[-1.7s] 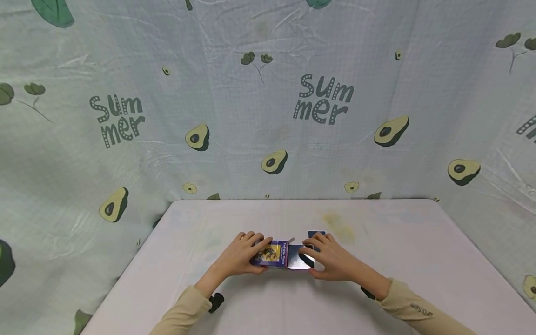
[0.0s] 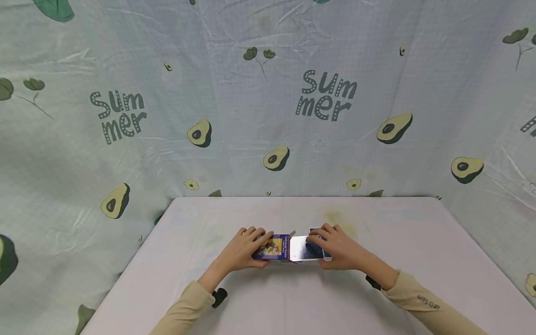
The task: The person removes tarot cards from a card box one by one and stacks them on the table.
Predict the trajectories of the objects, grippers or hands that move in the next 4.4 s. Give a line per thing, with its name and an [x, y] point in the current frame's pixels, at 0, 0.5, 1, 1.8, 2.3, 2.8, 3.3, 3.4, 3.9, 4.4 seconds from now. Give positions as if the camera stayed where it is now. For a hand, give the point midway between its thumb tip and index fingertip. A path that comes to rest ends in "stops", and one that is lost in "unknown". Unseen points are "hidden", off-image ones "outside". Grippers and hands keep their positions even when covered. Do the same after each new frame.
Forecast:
blue-backed tarot card: [310, 248] [313, 241] [319, 235] [322, 230] [323, 236] [323, 239] stops
right hand: [309, 251] [317, 245] [323, 239] [326, 237] [324, 243] [320, 246] [321, 252] [320, 254] [317, 254] [312, 253]

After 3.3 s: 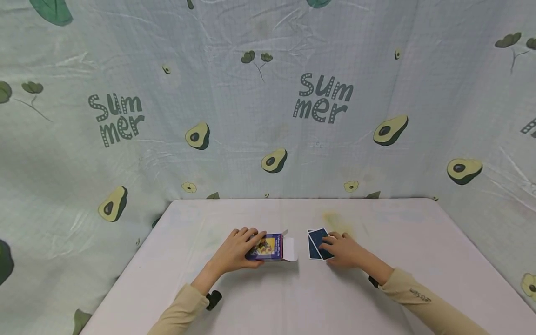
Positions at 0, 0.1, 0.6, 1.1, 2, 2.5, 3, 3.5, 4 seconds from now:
blue-backed tarot card: [322, 243] [322, 244] [322, 244] [320, 242] [324, 231] stops
right hand: [319, 254] [319, 255] [315, 256] [311, 255] [306, 246] [301, 248] [296, 251] [292, 257] [290, 261]

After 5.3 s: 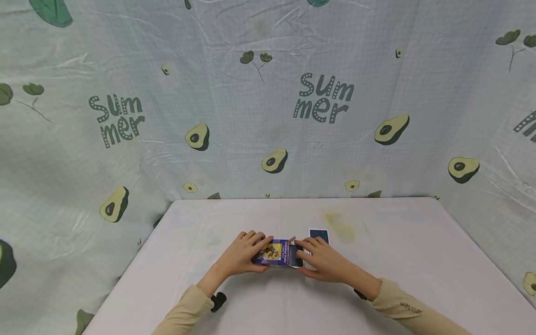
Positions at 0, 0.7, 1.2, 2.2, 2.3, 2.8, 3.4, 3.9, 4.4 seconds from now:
blue-backed tarot card: [296, 256] [298, 254] [301, 254] [314, 241] [318, 241] [322, 242] [323, 240] [323, 244] [323, 246]
right hand: [295, 264] [302, 260] [307, 262] [319, 251] [321, 250] [323, 249] [322, 246] [318, 252] [320, 256]

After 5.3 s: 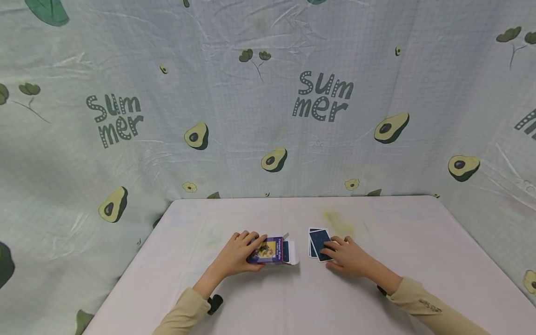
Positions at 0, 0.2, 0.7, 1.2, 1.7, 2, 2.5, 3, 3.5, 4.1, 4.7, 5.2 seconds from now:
blue-backed tarot card: [286, 251] [286, 252] [286, 252] [286, 251] [287, 251] [290, 252] [291, 252] [293, 254] [295, 255] [297, 256] stops
right hand: [320, 258] [318, 258] [313, 257] [311, 256] [311, 252] [308, 250] [301, 252] [294, 259] [295, 263] [299, 265] [302, 267] [296, 266]

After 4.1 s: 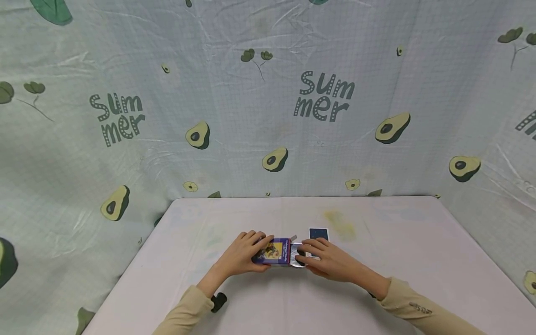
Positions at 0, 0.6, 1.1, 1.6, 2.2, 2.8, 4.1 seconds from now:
blue-backed tarot card: [297, 255] [298, 256] [299, 257] [300, 257] [303, 256] [304, 254] [318, 238]
right hand: [299, 264] [302, 266] [296, 265] [297, 264] [300, 260] [303, 258] [318, 244]

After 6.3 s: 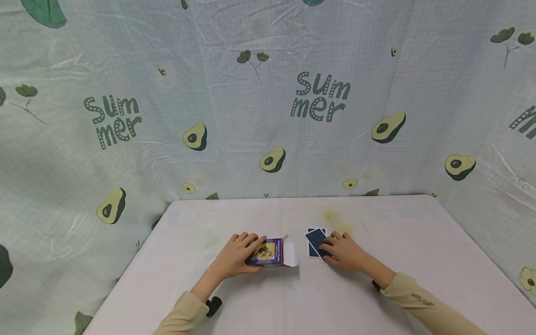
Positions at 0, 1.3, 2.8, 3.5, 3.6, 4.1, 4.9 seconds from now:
right hand: [318, 253] [312, 251] [289, 261] [291, 264] [292, 264] [293, 268] [296, 268]

